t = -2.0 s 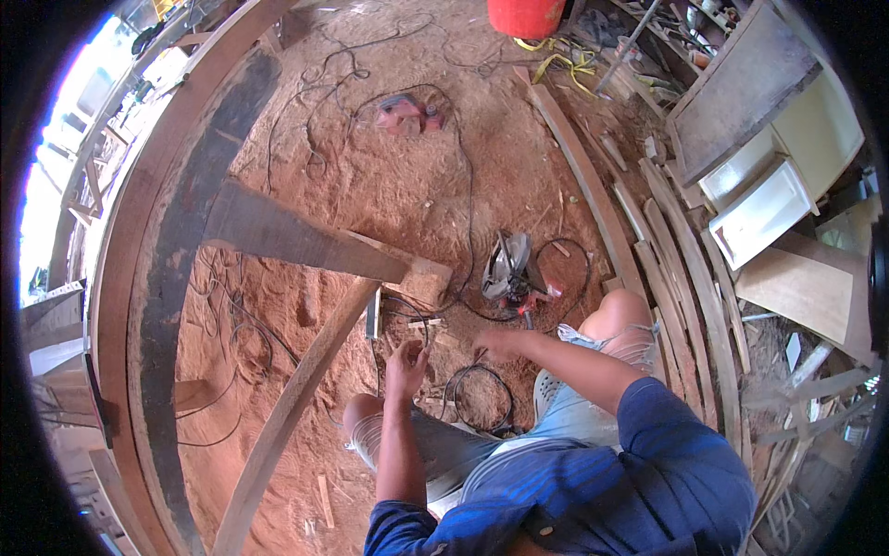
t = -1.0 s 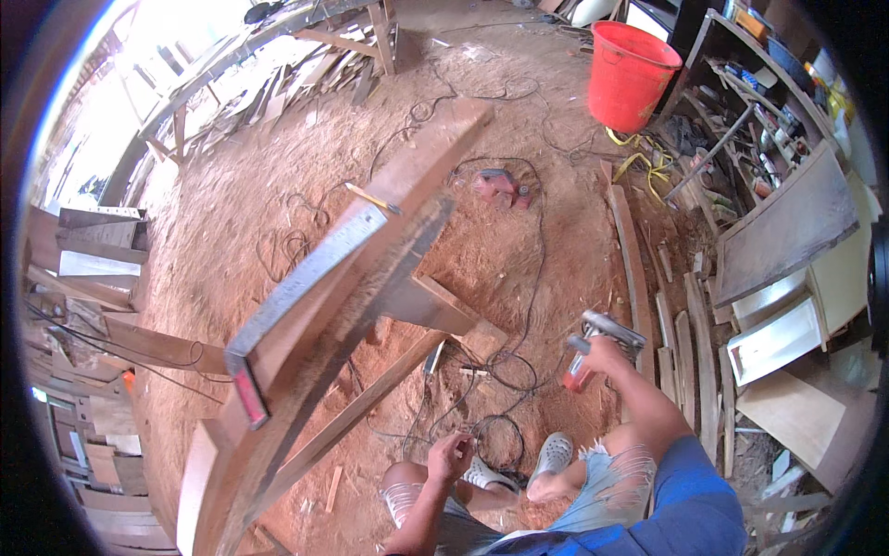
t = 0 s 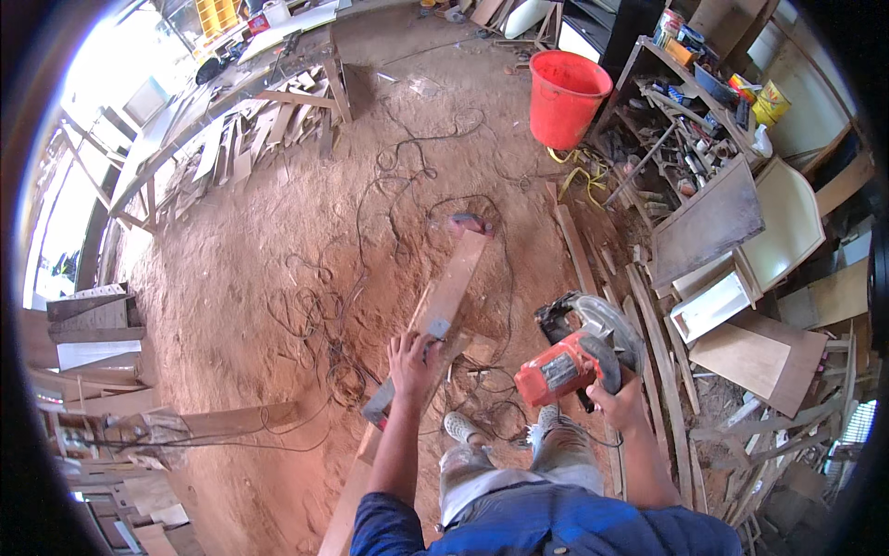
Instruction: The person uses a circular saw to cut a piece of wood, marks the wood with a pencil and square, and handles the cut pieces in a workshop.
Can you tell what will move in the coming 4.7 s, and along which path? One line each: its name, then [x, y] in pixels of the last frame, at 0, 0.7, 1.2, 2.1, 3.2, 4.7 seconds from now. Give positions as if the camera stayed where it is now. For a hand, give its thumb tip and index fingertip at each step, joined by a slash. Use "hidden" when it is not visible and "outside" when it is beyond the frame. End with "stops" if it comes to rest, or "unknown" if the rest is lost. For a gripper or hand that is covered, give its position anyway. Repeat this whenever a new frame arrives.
red and silver circular saw: [581, 354] [542, 337] [502, 329] [468, 314] [459, 320] [455, 313]
short wooden plank: [444, 303] [444, 303] [444, 303] [449, 255] hidden hidden
left hand: [436, 344]/[427, 335] [421, 362]/[417, 343] [437, 370]/[415, 333] [390, 378]/[378, 365] unknown
right hand: [591, 388]/[590, 376] [556, 388]/[552, 371] [510, 371]/[508, 342] [432, 354]/[441, 331] [415, 352]/[426, 329] [416, 340]/[423, 328]

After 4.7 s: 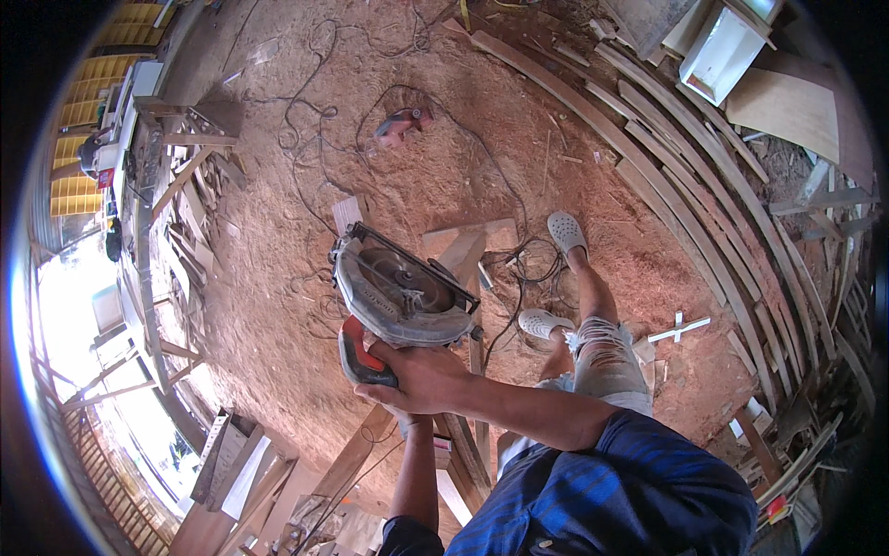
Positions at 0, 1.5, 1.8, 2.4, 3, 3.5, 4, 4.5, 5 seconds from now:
red and silver circular saw: [396, 302] [394, 296] [391, 297] [387, 295] [382, 293] [380, 290] [375, 288] [373, 284] [369, 282]
right hand: [361, 391]/[375, 347] [356, 386]/[367, 340] [352, 382]/[363, 339] [347, 381]/[361, 343] [342, 379]/[355, 336] [339, 375]/[356, 338] [335, 373]/[351, 334] [331, 370]/[345, 331] [326, 365]/[342, 329]

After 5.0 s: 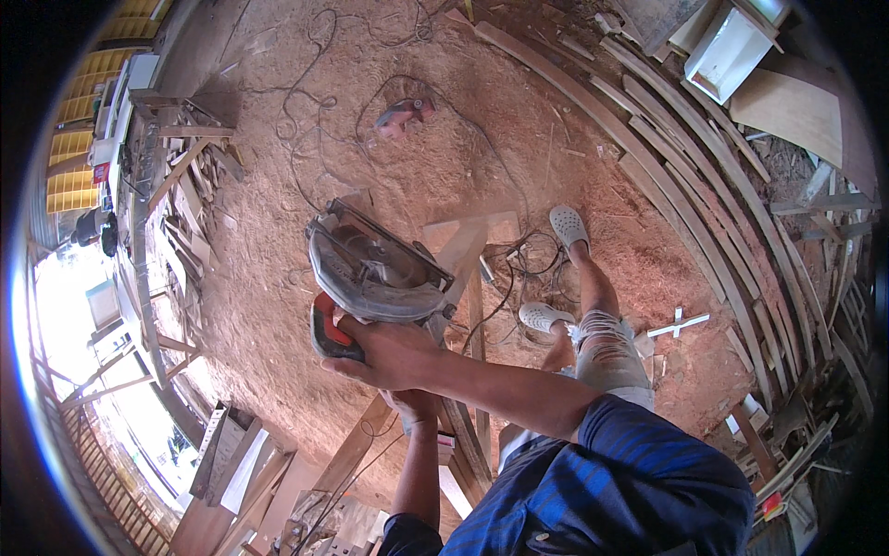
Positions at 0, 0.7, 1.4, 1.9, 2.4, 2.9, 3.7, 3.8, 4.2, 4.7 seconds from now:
red and silver circular saw: [372, 277] [367, 274] [365, 270] [361, 269] [357, 266] [349, 259] [341, 253] [339, 260] [498, 246] [573, 187]
right hand: [329, 363]/[345, 325] [324, 362]/[340, 322] [319, 357]/[335, 321] [314, 355]/[333, 324] [308, 351]/[324, 313] [301, 343]/[317, 308] [337, 326]/[326, 283] [359, 321]/[344, 275] [549, 295]/[550, 266] [606, 225]/[608, 208]

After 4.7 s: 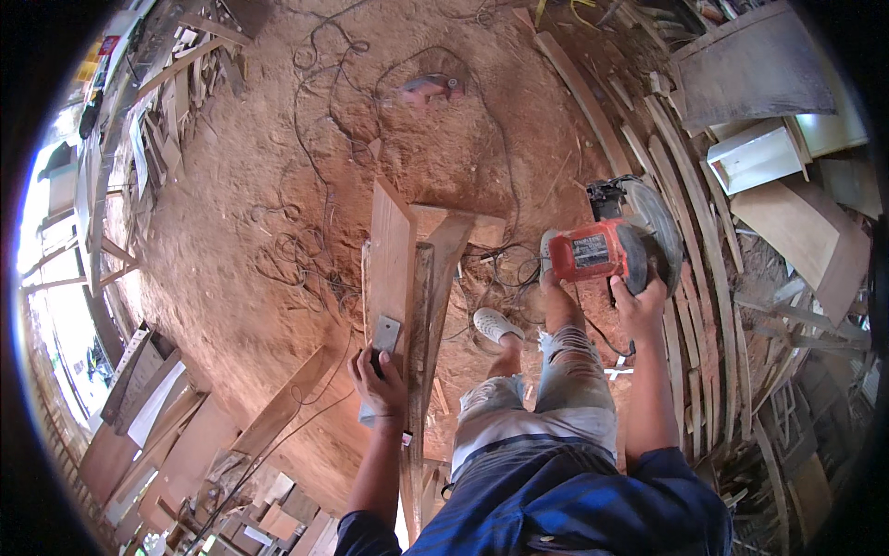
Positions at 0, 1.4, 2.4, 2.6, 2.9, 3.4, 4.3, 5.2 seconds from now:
red and silver circular saw: [618, 243] [543, 170] [529, 178] stops
pencil: [375, 361] hidden hidden [395, 333] hidden hidden [413, 409] [406, 395]
left hand: [384, 353]/[370, 343] [379, 437]/[362, 426] [397, 338]/[374, 329] [401, 326]/[375, 316] [409, 340]/[377, 324] [460, 507]/[406, 480] outside outside
right hand: [616, 278]/[621, 263] [539, 217]/[535, 205] [490, 326]/[485, 316] [488, 343]/[479, 329] [478, 347]/[473, 331] [431, 399]/[425, 391] [421, 414]/[420, 410] [409, 408]/[409, 392]

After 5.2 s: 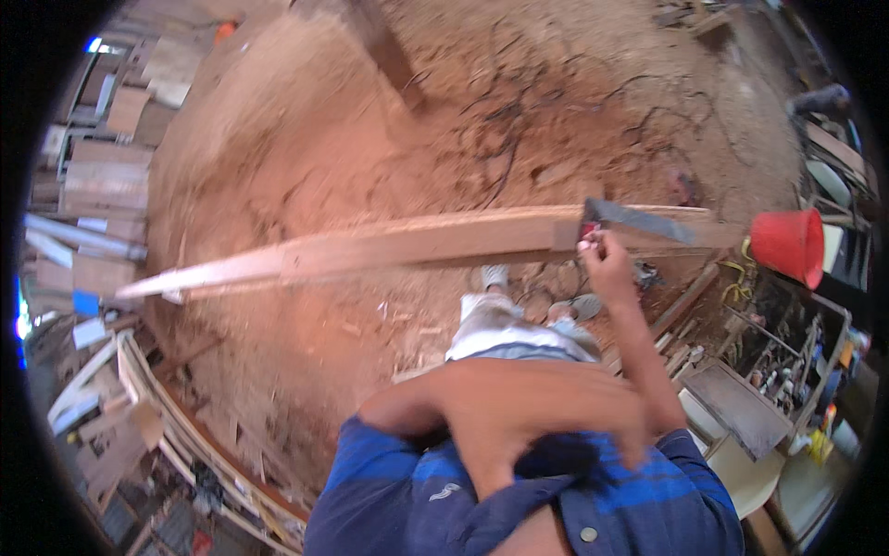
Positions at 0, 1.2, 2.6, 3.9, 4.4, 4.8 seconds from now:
metal try square with red handle: [625, 217] [625, 217] [735, 213] [704, 221] stops
pencil: [594, 239] hidden [725, 233] hidden hidden hidden
wooden plank with small hole: [424, 242] [441, 122] [687, 227] [652, 234] [648, 231] [642, 230]
left hand: [505, 536]/[622, 459] [443, 165]/[417, 109] [670, 243]/[671, 214] [634, 245]/[640, 213] [635, 246]/[641, 214] [625, 249]/[636, 214]
right hand: [580, 244]/[587, 240] [617, 233]/[636, 215] [720, 243]/[729, 215] [708, 239]/[708, 230] stops

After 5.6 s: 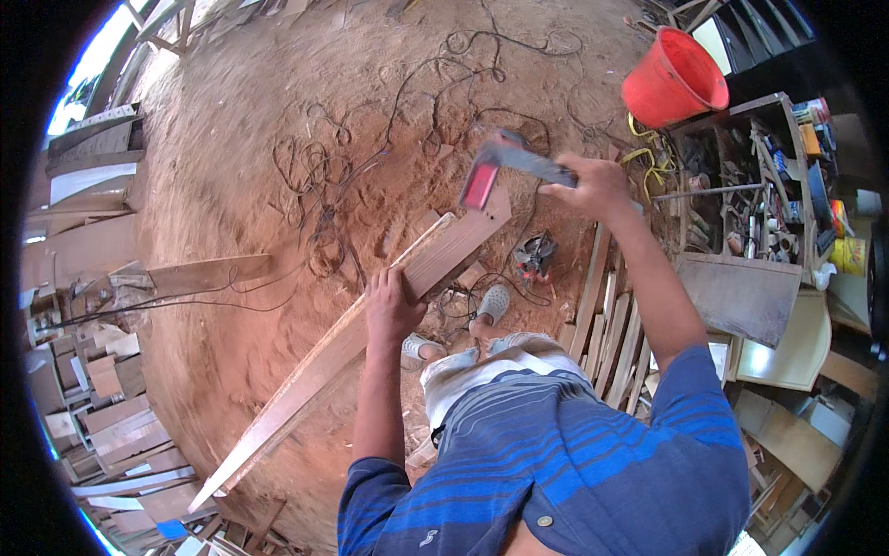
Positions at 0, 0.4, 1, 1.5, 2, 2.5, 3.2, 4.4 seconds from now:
metal try square with red handle: [517, 157] [604, 219] [568, 226] [535, 223] [476, 223] [465, 244] [468, 257] [469, 256]
pencil: [565, 174] [615, 256] [590, 266] [564, 269] [486, 269] [481, 273] [491, 281] [498, 278]
wooden plank with small hole: [442, 253] [453, 240] [453, 239] [449, 242] [490, 213] stops
left hand: [421, 300]/[401, 269] [439, 281]/[419, 254] [433, 279]/[415, 257] [437, 279]/[414, 248] [443, 209]/[419, 192] [451, 198]/[426, 185] [469, 205]/[456, 190] [471, 206]/[461, 187]
right hand: [549, 194]/[559, 170] [597, 246]/[600, 249] [576, 258]/[578, 261] [542, 267]/[561, 256] [466, 270]/[488, 257] [471, 267]/[475, 267] [477, 277]/[482, 282] [485, 271]/[484, 276]

